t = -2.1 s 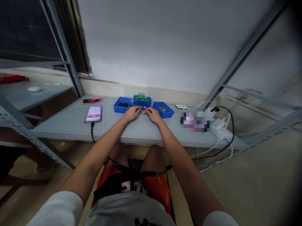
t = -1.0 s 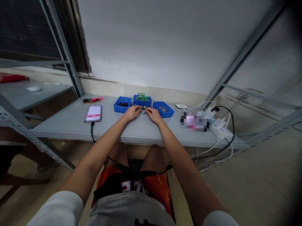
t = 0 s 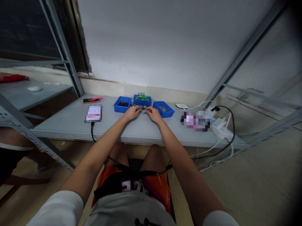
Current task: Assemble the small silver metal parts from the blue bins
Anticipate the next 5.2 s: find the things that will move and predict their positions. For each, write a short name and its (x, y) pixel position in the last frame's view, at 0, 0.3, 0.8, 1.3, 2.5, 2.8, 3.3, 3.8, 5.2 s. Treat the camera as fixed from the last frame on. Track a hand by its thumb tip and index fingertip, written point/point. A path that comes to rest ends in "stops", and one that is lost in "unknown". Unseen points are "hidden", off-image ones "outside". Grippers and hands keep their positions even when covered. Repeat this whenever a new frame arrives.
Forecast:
right hand: (146, 111)/(145, 111) (146, 111)/(145, 112) (146, 111)/(145, 114) (146, 111)/(145, 111) (146, 111)/(145, 113) (144, 112)/(143, 113) (153, 104)/(157, 99) (148, 115)/(145, 113) (143, 113)/(141, 114)

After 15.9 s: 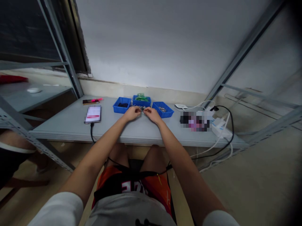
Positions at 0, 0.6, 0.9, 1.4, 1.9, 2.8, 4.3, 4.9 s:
left hand: (140, 113)/(141, 113) (142, 111)/(142, 111) (142, 114)/(142, 114) (142, 115)/(142, 114) (140, 115)/(141, 116) (134, 103)/(133, 104) (142, 118)/(141, 118) (140, 114)/(140, 115)

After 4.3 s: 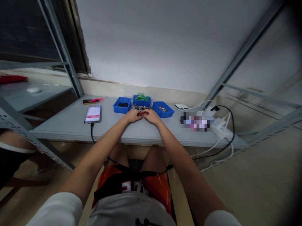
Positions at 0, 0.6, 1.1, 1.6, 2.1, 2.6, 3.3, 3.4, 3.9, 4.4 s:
left hand: (142, 118)/(141, 118) (140, 114)/(141, 115) (141, 114)/(141, 114) (141, 113)/(142, 114) (142, 112)/(142, 112) (142, 114)/(141, 115) (142, 114)/(141, 114) (141, 114)/(140, 114) (140, 114)/(140, 114) (143, 114)/(142, 114)

